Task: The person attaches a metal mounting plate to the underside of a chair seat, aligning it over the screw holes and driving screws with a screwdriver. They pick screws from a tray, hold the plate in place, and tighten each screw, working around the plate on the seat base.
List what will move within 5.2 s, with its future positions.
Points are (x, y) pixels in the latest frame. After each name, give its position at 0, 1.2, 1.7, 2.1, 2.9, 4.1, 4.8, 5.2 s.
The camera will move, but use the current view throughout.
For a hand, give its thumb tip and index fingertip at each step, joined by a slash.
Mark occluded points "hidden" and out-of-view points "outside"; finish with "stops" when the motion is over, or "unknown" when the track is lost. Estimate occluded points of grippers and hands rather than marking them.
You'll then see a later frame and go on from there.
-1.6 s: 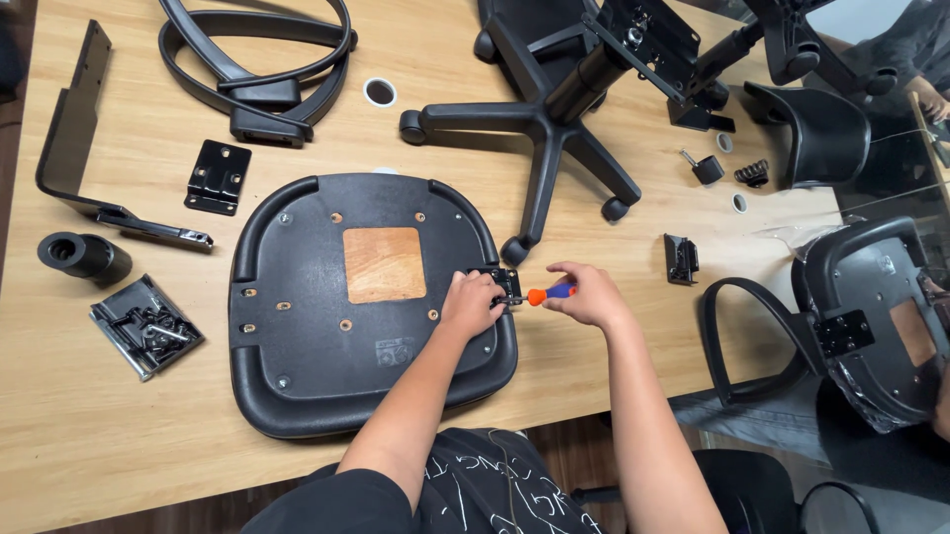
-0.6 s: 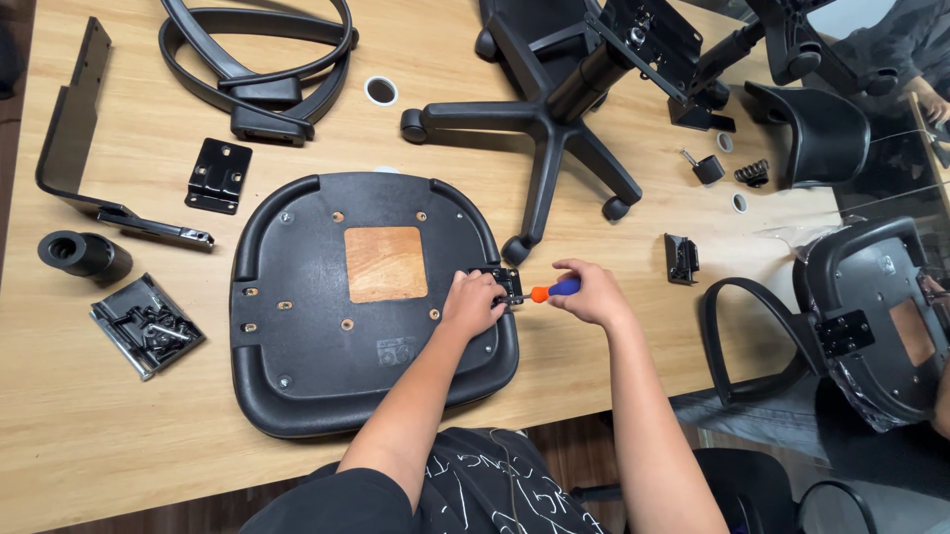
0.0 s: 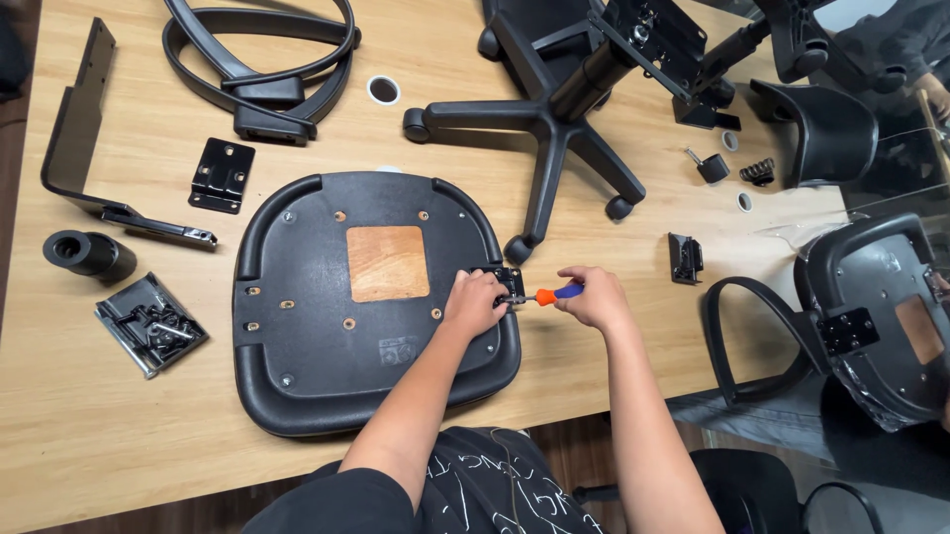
orange and blue screwdriver: (551, 297) (543, 285) (467, 260) (352, 297) (406, 275) (504, 250) (504, 236) (446, 227)
black metal mounting plate: (509, 285) (540, 300) (540, 300) (540, 300) (540, 300) (560, 279) (561, 255) (503, 199)
small dark screw: (506, 298) (496, 273) (409, 234) (228, 270) hidden hidden hidden hidden
left hand: (506, 306)/(503, 297) (490, 268)/(489, 267) (398, 234)/(409, 224) (234, 273)/(238, 270) (317, 256)/(305, 254) (516, 253)/(509, 240) (513, 236)/(515, 231) (496, 218)/(495, 224)
right hand: (558, 305)/(562, 273) (562, 287)/(543, 292) (474, 253)/(462, 273) (359, 294)/(362, 313) (409, 284)/(406, 288) (540, 283)/(563, 306) (562, 266)/(554, 265) (509, 216)/(497, 217)

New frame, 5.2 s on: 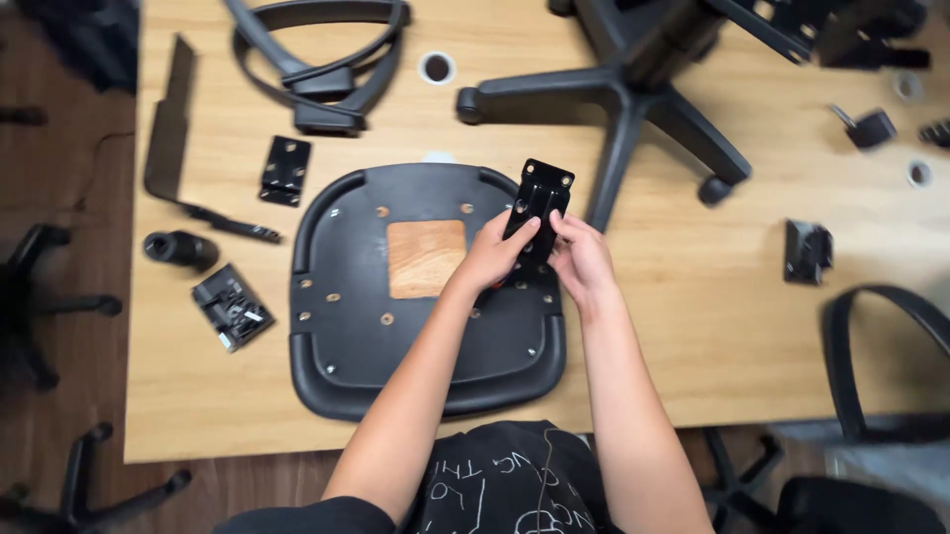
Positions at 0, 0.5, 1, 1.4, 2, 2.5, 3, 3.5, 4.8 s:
orange and blue screwdriver: (482, 230) (387, 224) (377, 229) (384, 228) (392, 226) (395, 210) (371, 206) (324, 203) hidden
black metal mounting plate: (539, 203) (327, 208) (235, 213) (212, 205) (264, 153) (270, 154) (262, 164) stops
left hand: (536, 221)/(539, 223) (342, 203)/(356, 194) (260, 227)/(254, 234) (204, 178)/(203, 182) (288, 175)/(249, 153) (296, 177)/(254, 158) (304, 216)/(283, 182) (325, 218)/(302, 199) (321, 210)/(314, 202)
right hand: (557, 212)/(545, 211) (400, 191)/(381, 184) (370, 211)/(371, 187) (376, 207)/(379, 186) (382, 206)/(381, 194) (389, 206)/(387, 189) (379, 217)/(374, 193) (331, 207)/(334, 194) (286, 198)/(295, 170)

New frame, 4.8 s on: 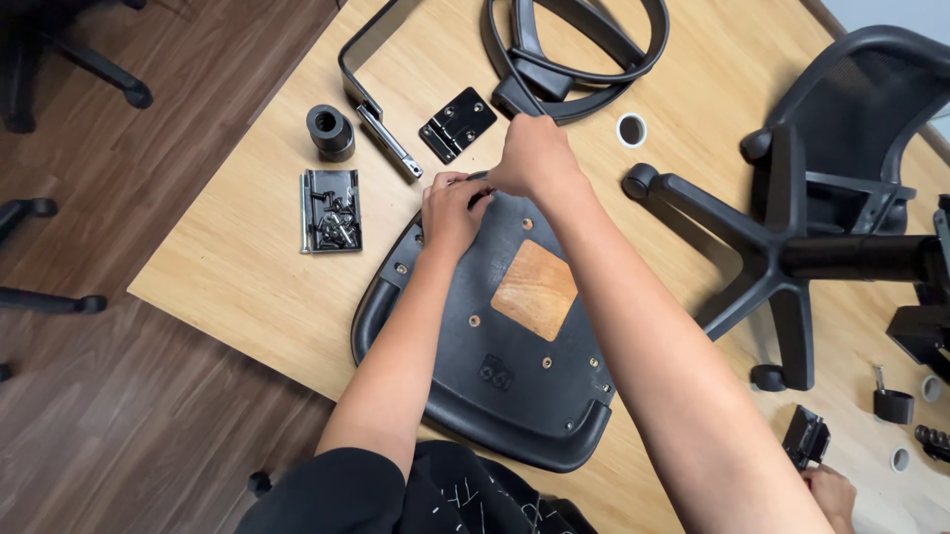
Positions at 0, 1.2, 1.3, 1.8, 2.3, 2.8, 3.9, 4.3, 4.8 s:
left hand: (489, 197)/(489, 187) (486, 194)/(485, 185) (485, 194)/(484, 181) (481, 187)/(481, 176) (480, 185)/(481, 173) (478, 187)/(476, 176) (478, 182)/(478, 168) stops
right hand: (498, 179)/(522, 162) (499, 165)/(503, 140) (483, 141)/(501, 126) (496, 100)/(498, 119) (487, 136)/(495, 160) (464, 125)/(479, 155) (500, 144)/(500, 105) (486, 133)/(501, 106) (485, 132)/(502, 106)

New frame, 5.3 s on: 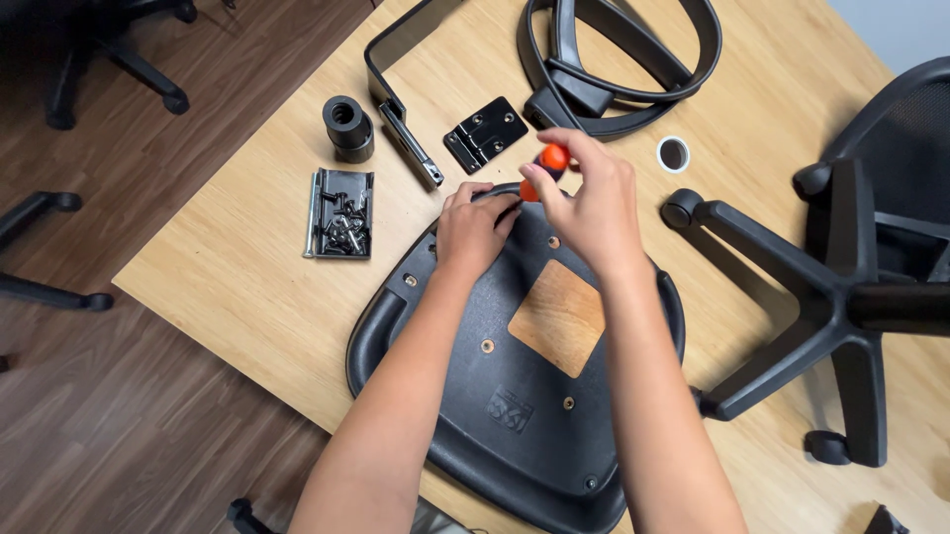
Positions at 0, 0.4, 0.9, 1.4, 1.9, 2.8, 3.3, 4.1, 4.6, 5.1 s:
right hand: (527, 167)/(544, 135) (544, 175)/(550, 132) (542, 163)/(552, 126) (531, 160)/(551, 134) (532, 160)/(551, 141) (541, 171)/(548, 131) (537, 166)/(545, 128) (545, 167)/(542, 121) (546, 165)/(548, 112) (542, 164)/(538, 126)

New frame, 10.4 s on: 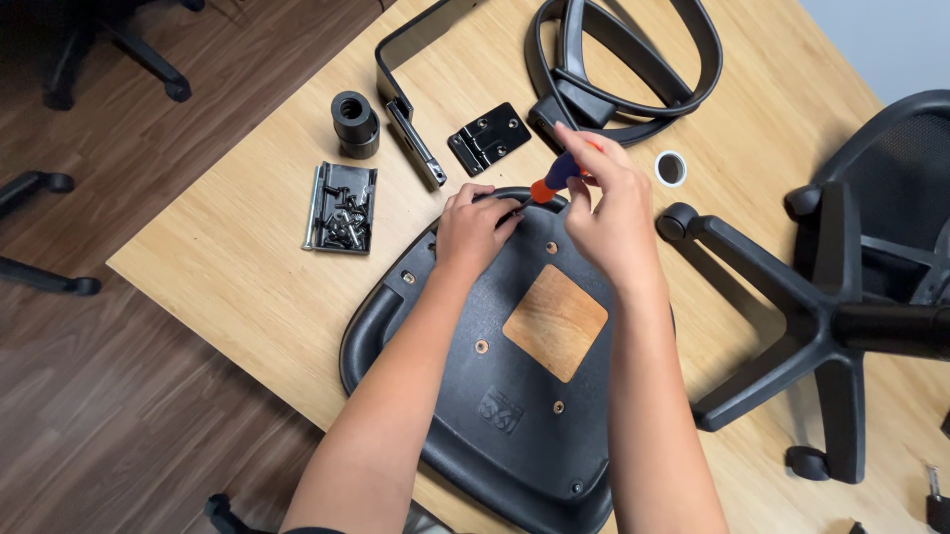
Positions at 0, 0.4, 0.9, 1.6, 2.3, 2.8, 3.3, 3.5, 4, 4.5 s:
right hand: (575, 184)/(556, 122) (554, 181)/(547, 135) (536, 179)/(556, 145) (562, 186)/(560, 129) (546, 168)/(571, 147) (544, 175)/(564, 149) (553, 177)/(573, 147) (548, 182)/(580, 140) (559, 178)/(585, 145) (551, 174)/(586, 145)

